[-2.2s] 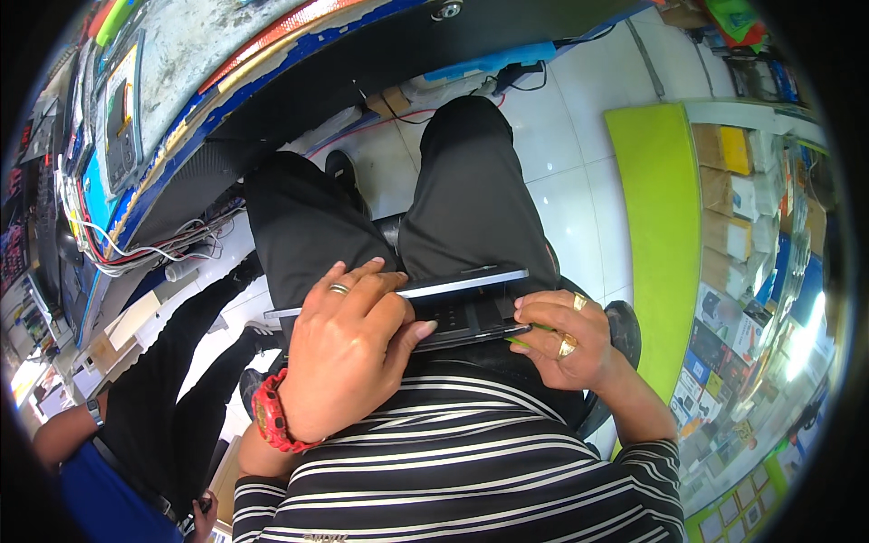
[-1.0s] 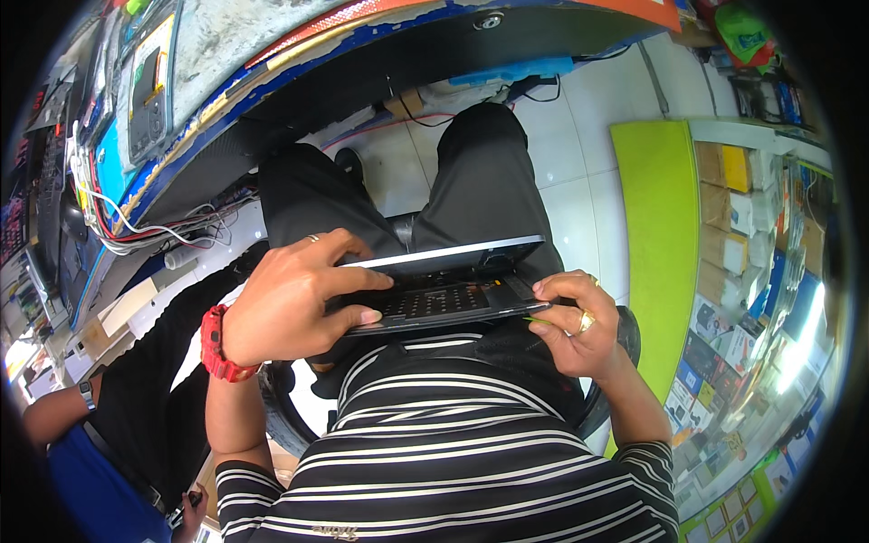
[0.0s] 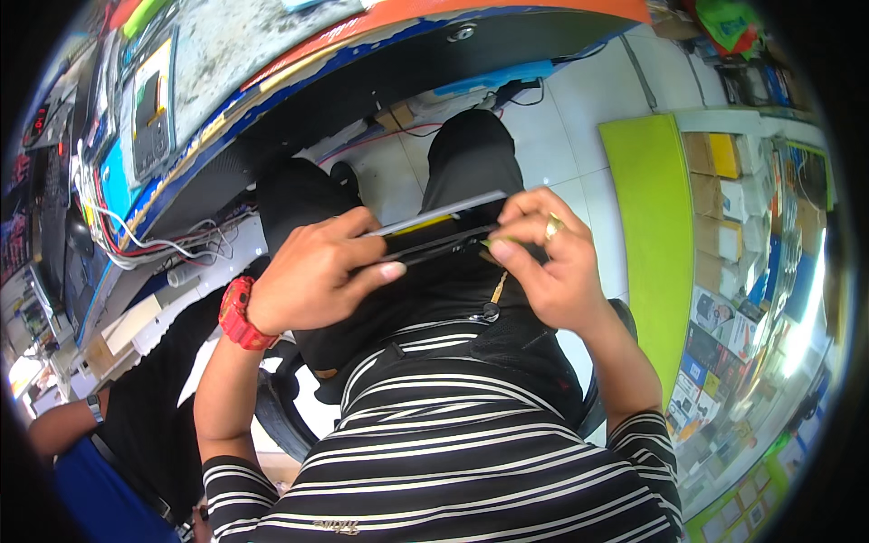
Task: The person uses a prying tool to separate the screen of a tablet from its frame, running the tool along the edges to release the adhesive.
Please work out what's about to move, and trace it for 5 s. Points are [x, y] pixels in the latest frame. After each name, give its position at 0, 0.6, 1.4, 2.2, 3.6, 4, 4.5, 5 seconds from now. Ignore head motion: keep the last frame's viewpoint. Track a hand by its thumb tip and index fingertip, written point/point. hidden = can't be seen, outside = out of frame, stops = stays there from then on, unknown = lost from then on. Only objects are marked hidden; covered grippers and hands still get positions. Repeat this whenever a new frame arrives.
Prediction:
black tablet: [432, 238] [360, 251] [394, 246] [395, 283] [380, 305] [375, 302] [403, 307] [393, 272]
green prying card: [489, 248] [439, 259] [446, 232] [483, 290] [387, 244] [382, 242] [376, 239] [501, 181]
left hand: [395, 277]/[366, 268] [330, 305]/[318, 267] [307, 196]/[308, 192] [291, 262]/[304, 242] [296, 274]/[336, 252] [301, 282]/[335, 250] [347, 292]/[334, 274] [339, 207]/[313, 235]
right hand: [496, 249]/[501, 243] [428, 249]/[436, 260] [434, 222]/[444, 232] [471, 276]/[481, 284] [422, 244]/[406, 238] [395, 257]/[388, 249] [370, 255]/[379, 233] [470, 144]/[465, 146]

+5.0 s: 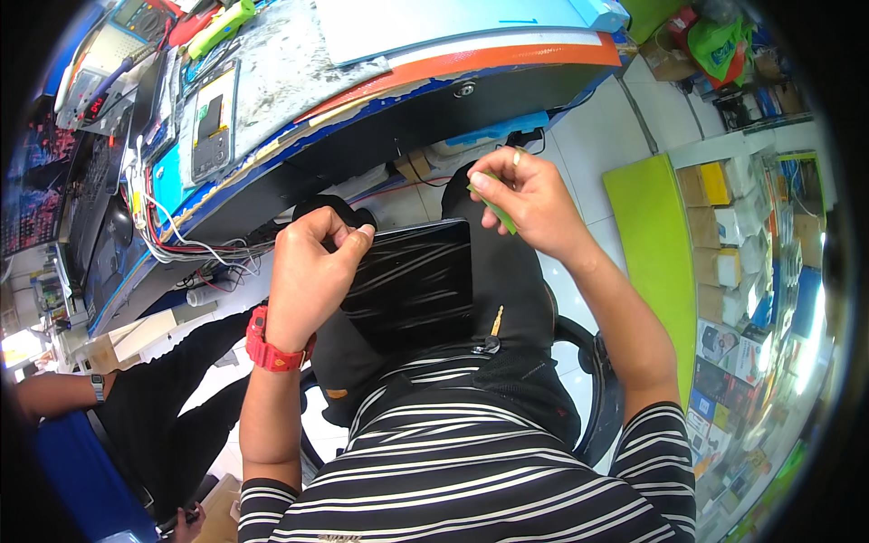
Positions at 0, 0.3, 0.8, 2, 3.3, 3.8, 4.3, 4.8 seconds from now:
black tablet: [405, 285] [404, 279] [404, 280] [409, 280] [405, 292] [427, 310] [451, 338] [460, 341]
green prying card: [497, 212] [505, 192] [456, 178] [476, 190] [493, 242] [493, 290] [561, 330] [530, 337]
left hand: [364, 226]/[340, 249] [370, 211]/[338, 237] [365, 200]/[330, 222] [374, 201]/[340, 225] [374, 251]/[344, 271] [404, 299]/[380, 312] [437, 338]/[399, 363] [444, 340]/[404, 361]
right hand: [471, 180]/[468, 183] [494, 188]/[486, 184] [450, 183]/[448, 176] [463, 194]/[460, 192] [479, 241]/[477, 239] [483, 292]/[482, 281] [536, 325]/[546, 321] [528, 332]/[525, 325]

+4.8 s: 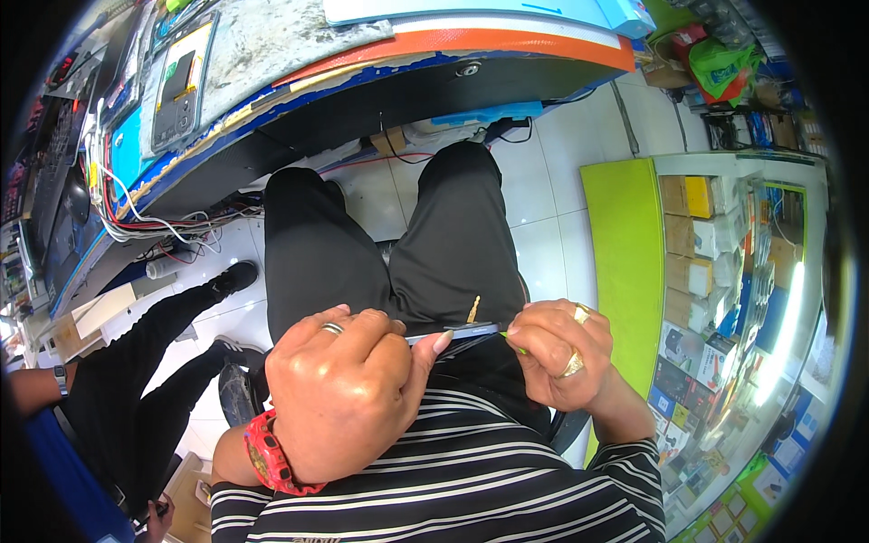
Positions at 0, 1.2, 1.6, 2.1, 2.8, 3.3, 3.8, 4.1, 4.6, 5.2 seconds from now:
black tablet: [445, 346] [403, 310] [397, 294] [381, 295] [351, 277] [343, 272] [351, 272] stops
green prying card: [515, 342] hidden hidden [487, 293] [425, 273] [414, 244] [417, 242] [420, 241] [420, 252] [429, 274]
left hand: [427, 344]/[385, 367] [409, 264]/[353, 283] [405, 234]/[346, 253] [374, 241]/[313, 265] [294, 205]/[247, 237] [301, 191]/[258, 223] [318, 186]/[284, 219] [319, 188]/[287, 220] [317, 190]/[288, 222] [325, 192]/[291, 225]
right hand: [511, 335]/[512, 331] [469, 289]/[470, 286] [455, 294]/[456, 293] [486, 263]/[482, 242] [414, 250]/[412, 233] [400, 241]/[403, 244] [403, 241]/[407, 244] [404, 242]/[407, 246] [409, 251]/[411, 255] [421, 277]/[423, 280]

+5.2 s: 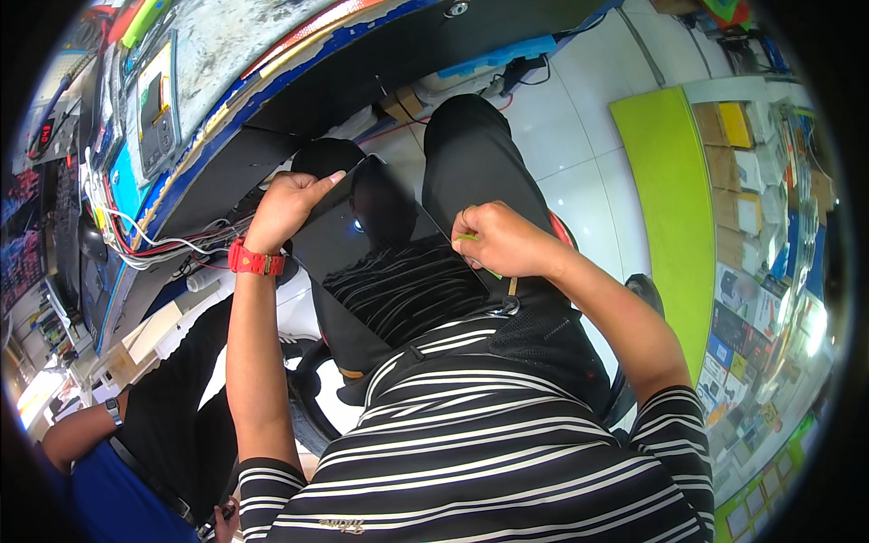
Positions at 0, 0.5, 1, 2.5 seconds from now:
black tablet: [387, 252] [387, 254] [391, 257] [358, 261]
green prying card: [467, 238] [483, 261] [491, 282] [409, 238]
left hand: [340, 172]/[312, 212] [342, 174]/[312, 211] [350, 180]/[311, 214] [293, 292]/[292, 241]
right hand: [459, 242]/[462, 245] [475, 268]/[477, 271] [487, 288]/[490, 288] [390, 220]/[389, 221]

